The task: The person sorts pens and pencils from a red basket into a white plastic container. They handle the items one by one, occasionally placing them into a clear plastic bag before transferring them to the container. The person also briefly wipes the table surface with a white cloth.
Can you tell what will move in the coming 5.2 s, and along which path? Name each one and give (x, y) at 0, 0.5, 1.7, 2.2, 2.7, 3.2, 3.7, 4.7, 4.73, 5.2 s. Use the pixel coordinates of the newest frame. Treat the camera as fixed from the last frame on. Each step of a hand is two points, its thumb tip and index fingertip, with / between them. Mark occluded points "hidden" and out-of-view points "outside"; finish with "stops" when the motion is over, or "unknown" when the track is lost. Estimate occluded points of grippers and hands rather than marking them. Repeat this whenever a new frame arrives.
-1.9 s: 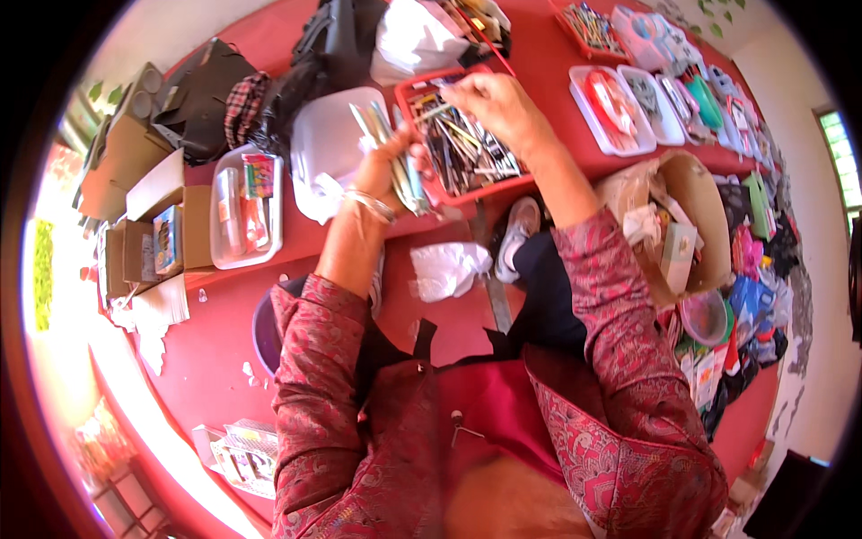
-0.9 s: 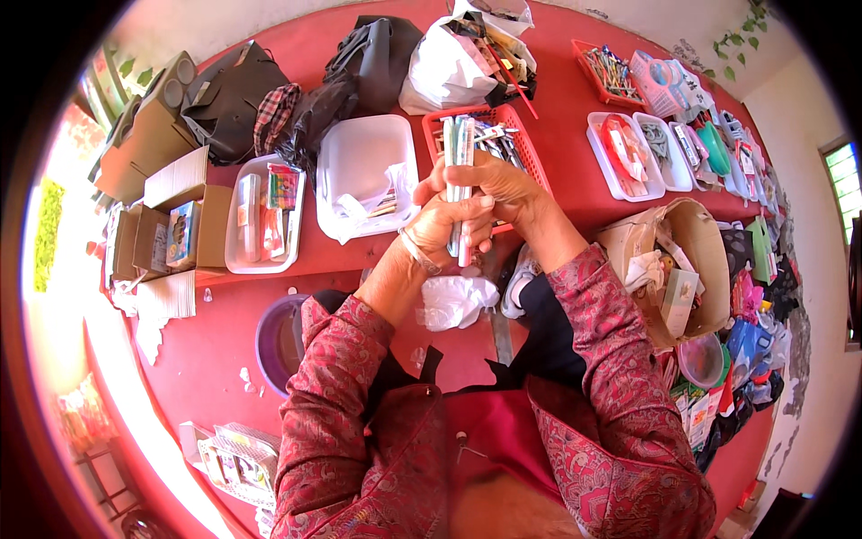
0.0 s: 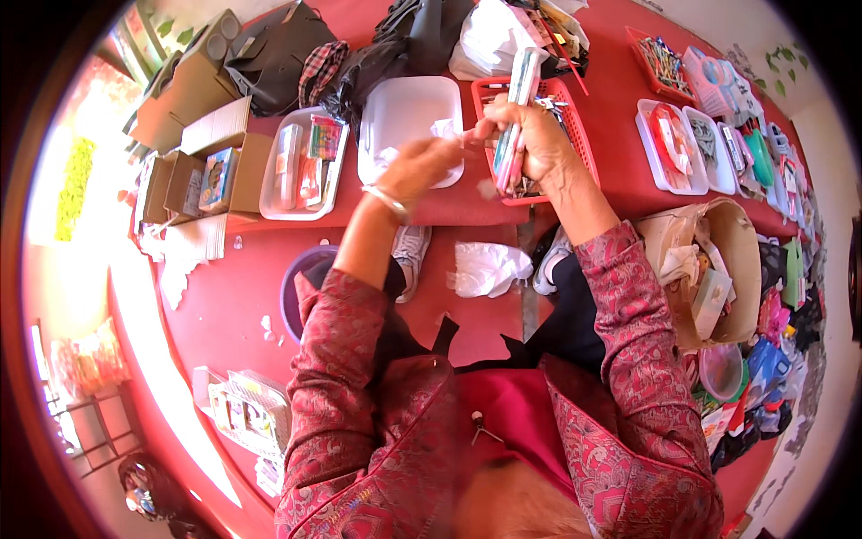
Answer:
bundle of pastel pens: (515, 121) (544, 108) (387, 148) (396, 162) (402, 153) (402, 157) (406, 157) (495, 162) (510, 163) (517, 172)
small clear plastic bag: (434, 139) (409, 156) (419, 154) (416, 155) (404, 155) (399, 139) (403, 150) (495, 145) (511, 149) (549, 195)
left hand: (451, 139)/(461, 146) (372, 161)/(362, 163) (363, 139)/(376, 137) (367, 137)/(379, 139) (344, 133)/(350, 138) (341, 102)/(353, 102) (363, 122)/(368, 126) (460, 81)/(464, 78) (478, 95)/(479, 92) (586, 153)/(581, 142)
right hand: (494, 109)/(503, 116) (522, 84)/(530, 98) (396, 150)/(397, 149) (413, 165)/(413, 159) (443, 152)/(457, 147) (454, 117)/(449, 117) (448, 138)/(443, 129) (549, 94)/(564, 96) (555, 101)/(569, 104) (570, 124)/(583, 130)

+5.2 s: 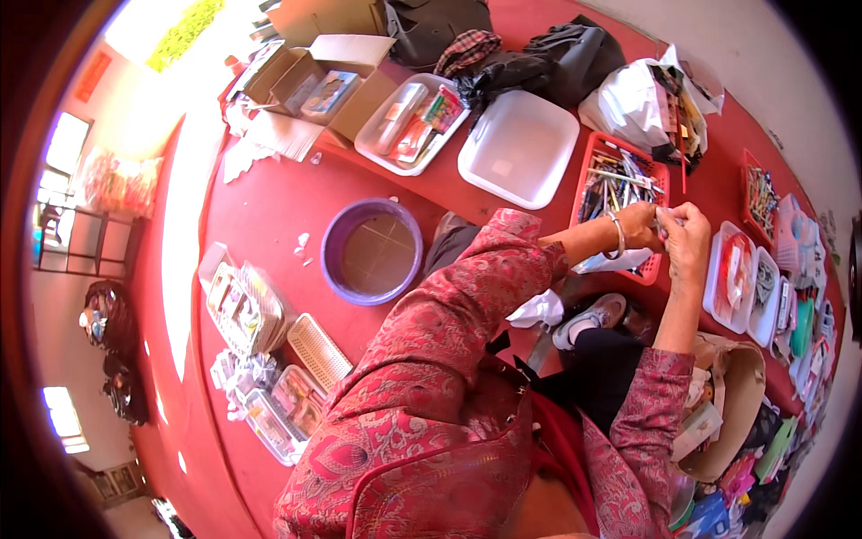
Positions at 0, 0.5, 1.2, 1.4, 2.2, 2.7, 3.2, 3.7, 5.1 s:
bundle of pastel pens: (599, 224) (602, 236) (612, 222) (618, 205) (603, 240) (601, 240) (604, 244) (597, 237) (572, 225)
small clear plastic bag: (613, 259) (606, 228) (616, 208) (620, 197) (605, 232) (603, 232) (607, 239) (600, 231) (573, 221)
left hand: (661, 240)/(661, 228) (642, 166)/(644, 179) (621, 124)/(633, 126) (620, 129)/(630, 134) (625, 181)/(627, 187) (622, 188)/(611, 188) (617, 203)/(611, 202) (597, 190)/(605, 191) (593, 196)/(586, 205)
right hand: (660, 207)/(668, 218) (641, 190)/(631, 178) (666, 172)/(652, 174) (671, 176)/(660, 179) (621, 212)/(621, 218) (625, 194)/(612, 204) (618, 194)/(613, 201) (615, 186)/(611, 198) (602, 197)/(595, 186)

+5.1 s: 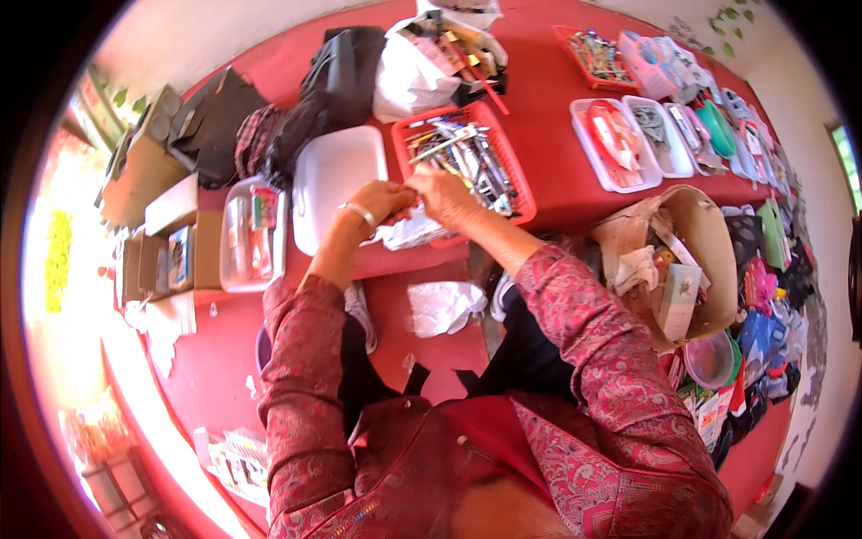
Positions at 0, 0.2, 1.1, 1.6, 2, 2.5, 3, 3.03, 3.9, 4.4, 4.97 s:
bundle of pastel pens: (414, 233) (425, 229) (426, 228) (429, 230) (429, 228) (427, 234) (427, 232) (427, 232) (437, 234) hidden hidden
small clear plastic bag: (412, 229) (424, 224) (424, 221) (429, 222) (430, 221) (427, 227) (425, 224) (425, 225) (435, 230) stops
left hand: (414, 193)/(415, 206) (413, 190)/(410, 207) (409, 191)/(415, 194) (392, 212)/(397, 213) (396, 208)/(402, 196) (418, 193)/(418, 201) (402, 194)/(408, 189) (402, 195)/(408, 189) (424, 205)/(419, 203) stops
right hand: (421, 189)/(409, 183) (419, 190)/(416, 188) (417, 170)/(416, 175) (464, 215)/(469, 220) (461, 206)/(470, 213) (425, 182)/(423, 180) (437, 192)/(434, 197) (440, 192)/(435, 198) (427, 197)/(437, 210) (422, 195)/(426, 200) (430, 198)/(423, 197)

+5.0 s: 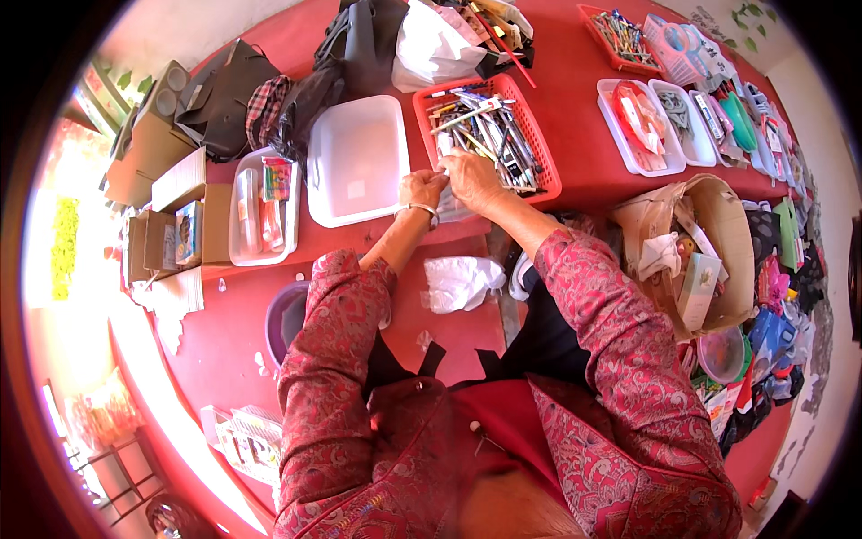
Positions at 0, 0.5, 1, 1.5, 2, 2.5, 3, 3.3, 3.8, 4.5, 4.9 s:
small clear plastic bag: (454, 205) (463, 200) (462, 202) (459, 203) (454, 204) (459, 200) (453, 200) (458, 203) (469, 195) (256, 157) (271, 382)
left hand: (445, 177)/(438, 179) (449, 176)/(442, 177) (448, 178)/(443, 178) (446, 179)/(442, 180) (443, 180)/(442, 181) (443, 184)/(442, 180) (428, 194)/(432, 188) (438, 190)/(439, 187) (453, 184)/(443, 185) (267, 159)/(270, 159) (267, 380)/(266, 381)
right hand: (451, 171)/(444, 169) (454, 170)/(449, 165) (458, 181)/(449, 174) (450, 177)/(447, 172) (455, 180)/(454, 177) (456, 179)/(456, 173) (469, 181)/(466, 182) (476, 186)/(471, 185) (476, 173)/(473, 172) (475, 157)/(479, 157) (459, 218)/(463, 214)

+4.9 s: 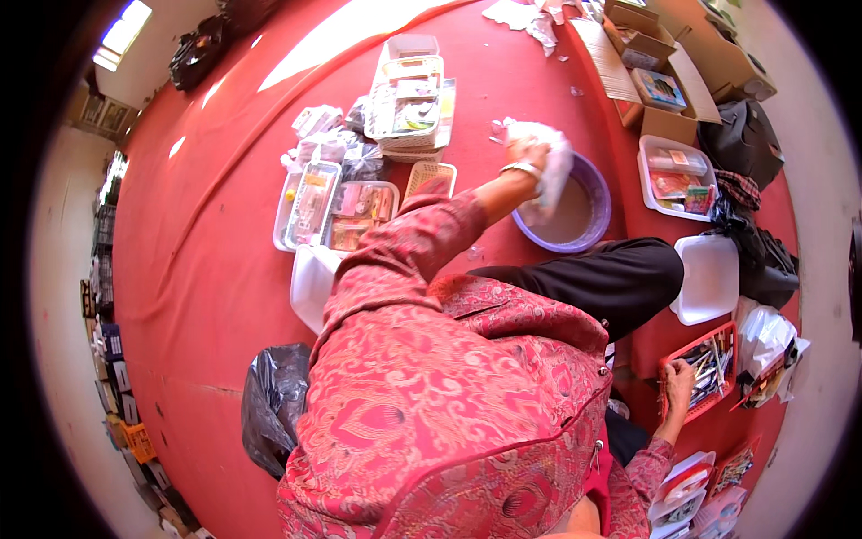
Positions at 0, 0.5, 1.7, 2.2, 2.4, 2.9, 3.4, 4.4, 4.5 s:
small clear plastic bag: (543, 162) (391, 217) (345, 142) hidden hidden hidden hidden hidden hidden
translucent white plastic bag: (598, 350) (598, 350) (598, 350) (598, 350) (598, 350) (598, 350) (598, 350) (599, 368) (599, 369)
crumpled bunch of white plastic bags: hidden hidden hidden hidden hidden hidden (595, 341) (590, 373) (590, 374)
left hand: (547, 159)/(544, 155) (382, 203)/(378, 203) (339, 145)/(342, 149) (409, 160)/(414, 165) (539, 120)/(544, 118) (693, 331)/(689, 330) (683, 338)/(685, 331) stops
right hand: (670, 365)/(670, 366) (637, 369)/(639, 369) (637, 389)/(637, 391) (641, 368)/(642, 370) (635, 393)/(638, 394) (628, 397)/(625, 395) (604, 368)/(605, 366) (611, 391)/(608, 392) (613, 390)/(611, 391)

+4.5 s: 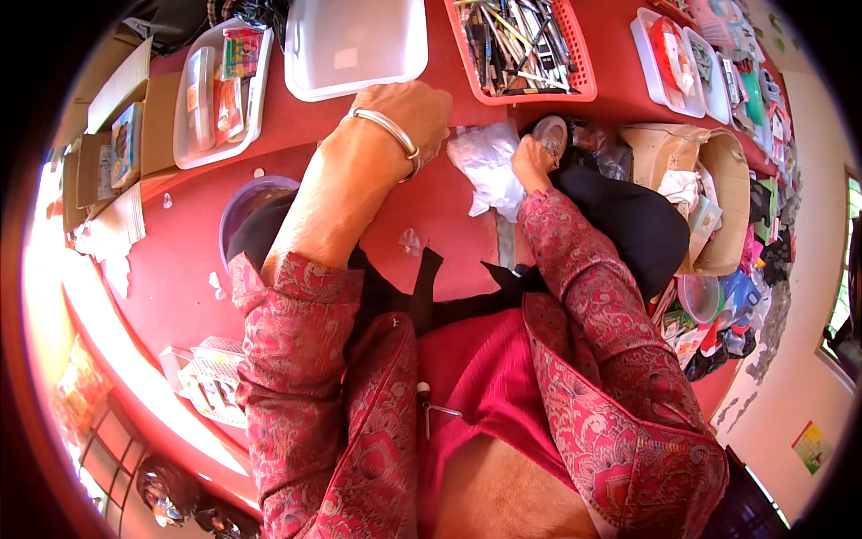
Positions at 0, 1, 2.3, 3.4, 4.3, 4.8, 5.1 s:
translucent white plastic bag: (488, 164) (485, 165) (496, 197) (547, 71) (579, 71) (538, 40) (496, 27)
crumpled bunch of white plastic bags: (492, 182) (483, 181) hidden (513, 175) (505, 229) stops
left hand: (437, 129)/(425, 114) (428, 151)/(418, 137) (486, 155)/(475, 142) (540, 101)/(541, 92) (539, 48)/(551, 0) (481, 1)/outside outside
right hand: (519, 149)/(521, 149) (499, 180)/(497, 168) (496, 164)/(499, 167) (614, 81)/(584, 57) (625, 86)/(601, 54) (621, 21)/(581, 5) (587, 30)/(573, 30)

